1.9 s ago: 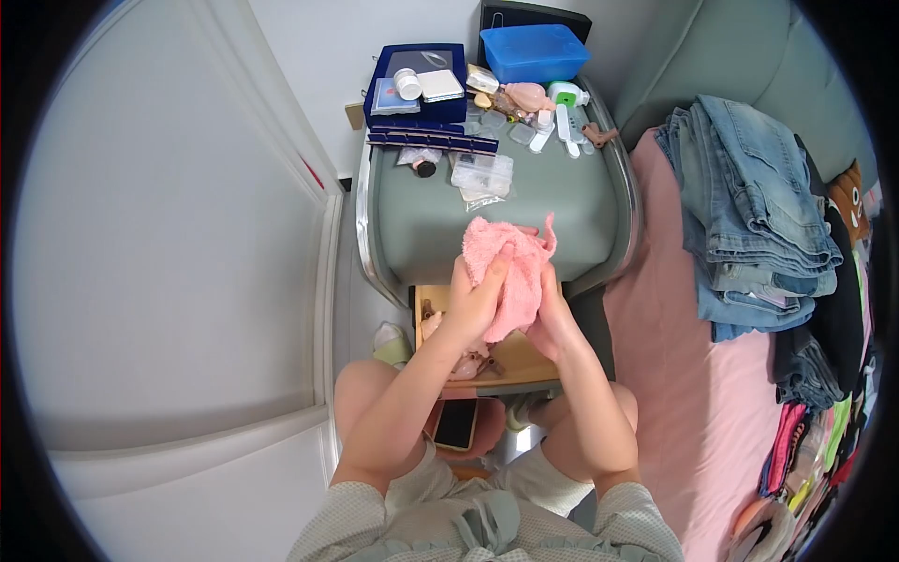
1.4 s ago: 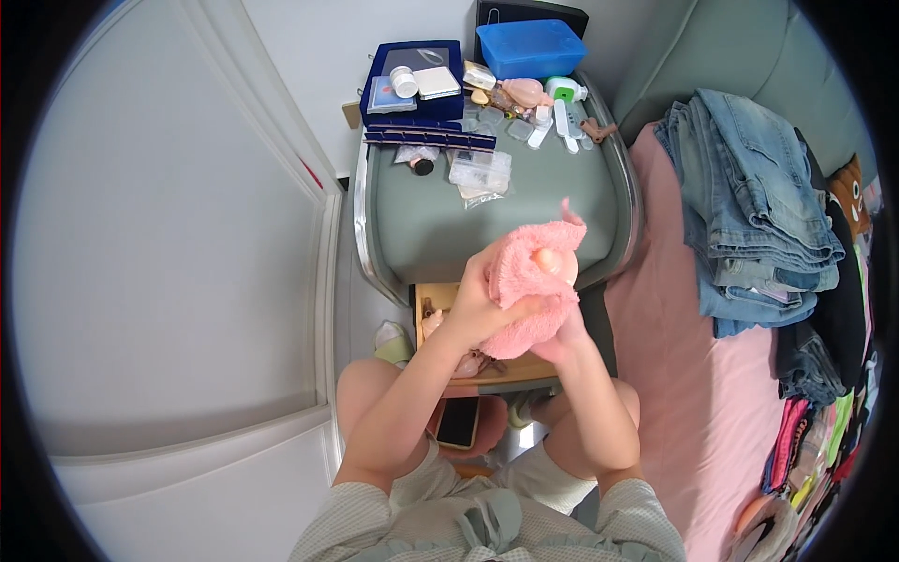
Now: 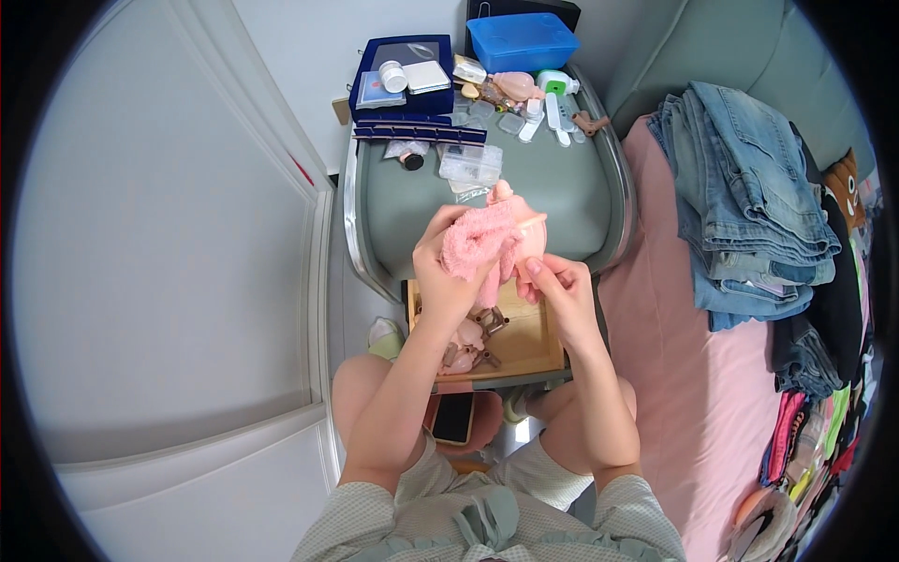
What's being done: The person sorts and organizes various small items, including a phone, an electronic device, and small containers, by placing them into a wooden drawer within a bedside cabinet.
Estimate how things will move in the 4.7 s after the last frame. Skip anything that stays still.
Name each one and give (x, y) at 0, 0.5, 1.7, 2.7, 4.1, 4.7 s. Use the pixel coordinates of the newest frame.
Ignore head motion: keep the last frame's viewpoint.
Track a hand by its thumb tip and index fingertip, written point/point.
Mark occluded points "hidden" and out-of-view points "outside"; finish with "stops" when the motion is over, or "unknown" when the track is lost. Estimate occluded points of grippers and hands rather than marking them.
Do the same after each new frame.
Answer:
pink cloth: (479, 244) (480, 239) (501, 245) (411, 252) (505, 287) (499, 255)
pink ornament with rim: (524, 229) (544, 225) (529, 255) (470, 335) (479, 359) (479, 359)
left hand: (502, 242)/(484, 224) (507, 240)/(492, 219) (482, 231)/(498, 206) (376, 223)/(398, 206) (454, 233)/(463, 245) (453, 231)/(471, 218)
right hand: (528, 262)/(514, 271) (562, 243)/(560, 286) (531, 281)/(550, 272) (479, 347)/(498, 335) (531, 253)/(529, 240) (563, 236)/(554, 218)

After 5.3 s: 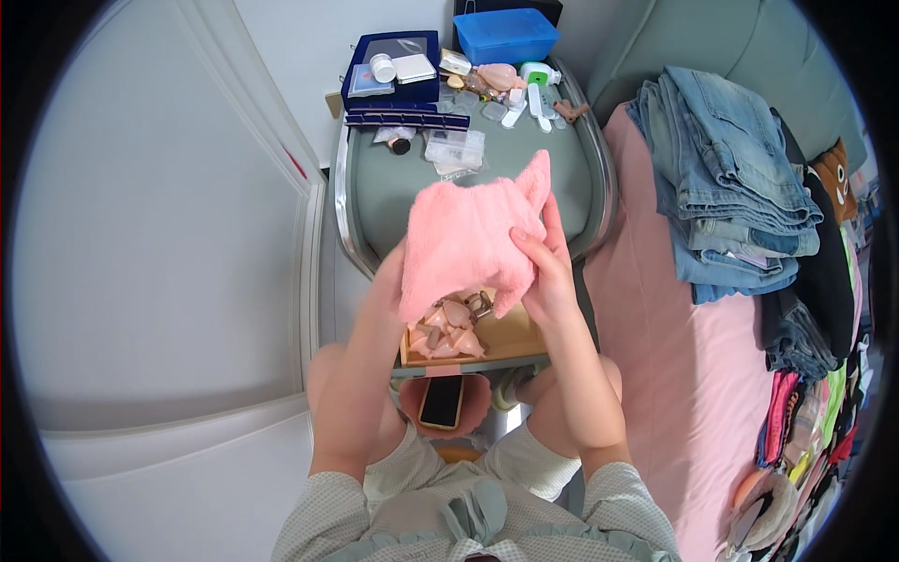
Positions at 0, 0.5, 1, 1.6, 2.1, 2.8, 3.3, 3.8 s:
pink cloth: (469, 236) (467, 216) (503, 187) (510, 196) (492, 205) (471, 252) (478, 221) (466, 233)
brown T-shaped tube piece: (570, 110) (570, 110) (570, 110) (565, 118) (536, 166) (517, 182) (502, 195) (489, 196)
left hand: (420, 228)/(461, 209) (473, 180)/(488, 172) (506, 161)/(517, 172) (527, 185)/(535, 177) (545, 188)/(538, 184) (483, 239)/(488, 227) (488, 222)/(478, 182) (476, 211)/(485, 208)
right hand: (515, 231)/(530, 180) (521, 214)/(531, 199) (581, 145)/(585, 120) (574, 133)/(577, 123) (554, 172)/(549, 171) (494, 238)/(502, 232) (504, 214)/(508, 195) (509, 203)/(504, 178)

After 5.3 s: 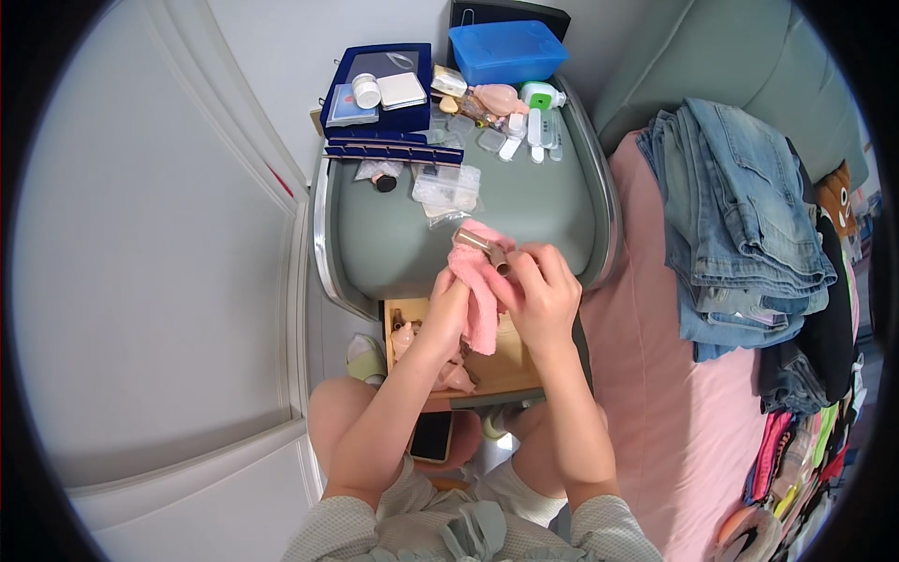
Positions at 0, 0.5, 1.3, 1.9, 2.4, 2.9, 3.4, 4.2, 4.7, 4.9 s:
pink cloth: (478, 284) (463, 287) (474, 328) (464, 284) (459, 281) (467, 282) (460, 264) (438, 286) (361, 294) (376, 288)
brown T-shaped tube piece: (486, 250) (478, 247) (511, 320) (479, 250) (486, 245) (485, 292) (482, 298) (459, 326) (447, 350) (441, 346)
left hand: (473, 261)/(494, 256) (454, 240)/(485, 240) (484, 309)/(500, 294) (463, 267)/(469, 239) (456, 258)/(471, 242) (464, 256)/(482, 244) (462, 270)/(469, 267) (429, 296)/(422, 305) (343, 273)/(362, 287) (359, 283)/(368, 284)
right hand: (485, 268)/(513, 265) (494, 256)/(513, 255) (491, 279)/(504, 274) (502, 271)/(519, 262) (499, 256)/(513, 252) (498, 277)/(509, 277) (497, 291)/(508, 290) (474, 322)/(496, 323) (447, 347)/(463, 341) (444, 354)/(457, 346)

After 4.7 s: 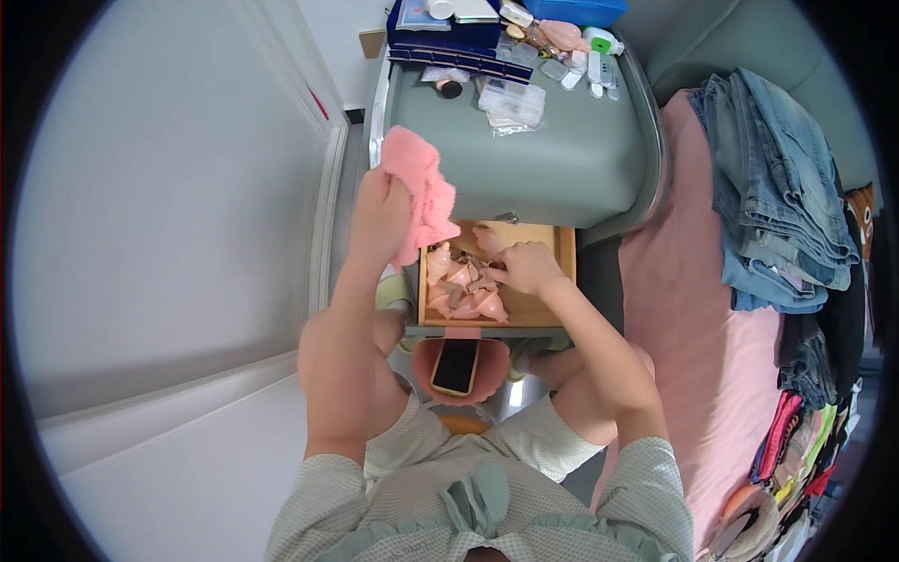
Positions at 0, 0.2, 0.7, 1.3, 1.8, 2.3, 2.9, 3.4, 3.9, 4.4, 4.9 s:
pink cloth: (419, 191) (434, 187) (443, 186) (493, 159) (501, 141) (534, 143) (517, 123) (507, 115) (498, 158) (492, 166) (499, 186)
brown T-shaped tube piece: (486, 274) (476, 272) (464, 285) (476, 287) (476, 287) (476, 287) hidden hidden hidden hidden hidden
pink ribbed teardrop ornament: (563, 35) (563, 35) (563, 35) (563, 35) (563, 35) (563, 35) (572, 45) (557, 133) (552, 175) (554, 190) (565, 200)
left hand: (403, 166)/(419, 185) (418, 178)/(425, 183) (433, 181)/(438, 183) (481, 156)/(490, 149) (489, 127)/(503, 126) (504, 114)/(520, 116) (502, 98)/(515, 98) (496, 86)/(519, 81) (497, 165)/(510, 147) (500, 166)/(502, 140) (504, 174)/(507, 164)
right hand: (487, 270)/(502, 267) (479, 281)/(492, 274) (470, 289)/(485, 270) (516, 226)/(521, 227) (562, 156)/(563, 150) (580, 68)/(594, 51) (564, 60)/(588, 46) (568, 133)/(544, 134) (562, 175)/(523, 161) (525, 214)/(573, 167) (531, 224)/(577, 172)

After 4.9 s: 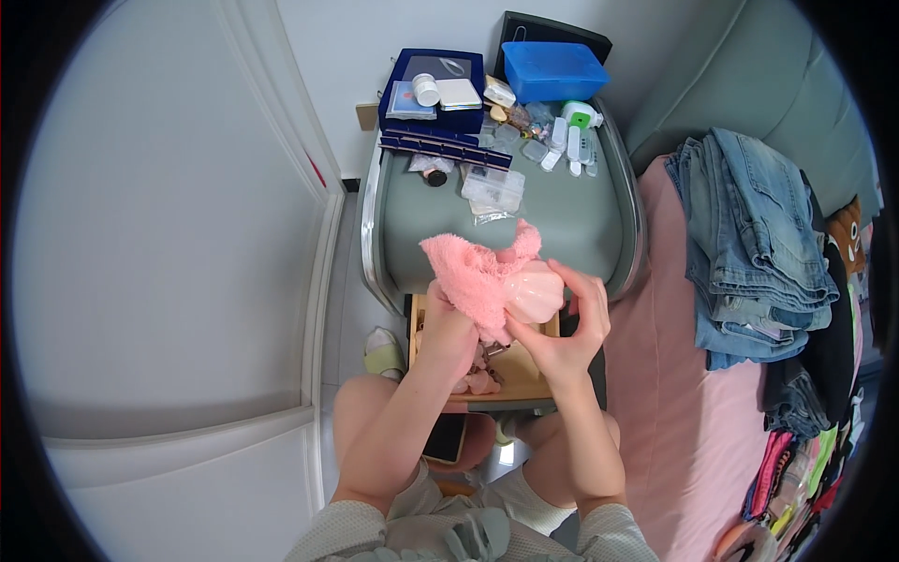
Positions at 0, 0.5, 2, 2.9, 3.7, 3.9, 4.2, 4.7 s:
pink cloth: (473, 278) (488, 288) (485, 289) (480, 279) (511, 301) (515, 304) (495, 298) (499, 304)
pink ribbed teardrop ornament: (532, 292) (525, 297) (522, 309) (504, 267) (555, 285) (546, 293) (518, 261) (509, 251)
left hand: (477, 269)/(482, 255) (508, 320)/(490, 258) (512, 278)/(515, 271) (502, 245)/(508, 233) (546, 274)/(553, 244) (532, 266)/(543, 275) (516, 234)/(521, 241) (500, 234)/(514, 233)
right hand: (503, 313)/(544, 264) (525, 323)/(505, 285) (528, 293)/(513, 318) (517, 303)/(551, 240) (566, 270)/(556, 250) (549, 277)/(543, 257) (546, 285)/(555, 260) (549, 263)/(546, 263)

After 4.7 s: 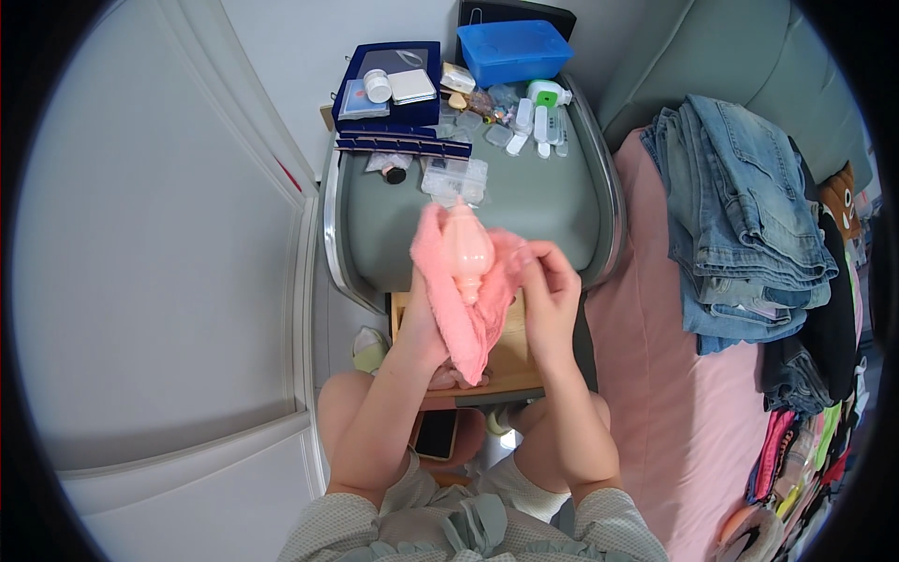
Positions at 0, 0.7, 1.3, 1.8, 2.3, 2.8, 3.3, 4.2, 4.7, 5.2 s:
pink cloth: (464, 302) (462, 264) (451, 263) (464, 261) (445, 283) (482, 311) (471, 302) (431, 277) (377, 321) (329, 341)
pink ribbed teardrop ornament: (466, 247) (450, 242) (447, 240) (465, 235) (441, 234) (504, 265) (505, 253) (480, 264) (486, 284) (447, 347)
left hand: (457, 229)/(474, 226) (433, 249)/(472, 212) (425, 245)/(443, 218) (455, 258)/(452, 216) (403, 231)/(433, 203) (460, 246)/(493, 233) (463, 246)/(477, 229) (414, 250)/(428, 235) (356, 280)/(371, 280) (329, 305)/(329, 303)
right hand: (515, 254)/(512, 255) (469, 296)/(477, 285) (472, 297)/(464, 271) (476, 300)/(493, 229) (476, 304)/(467, 278) (514, 265)/(498, 235) (498, 270)/(510, 230) (485, 272)/(488, 248) (493, 297)/(492, 267) (439, 357)/(446, 335)

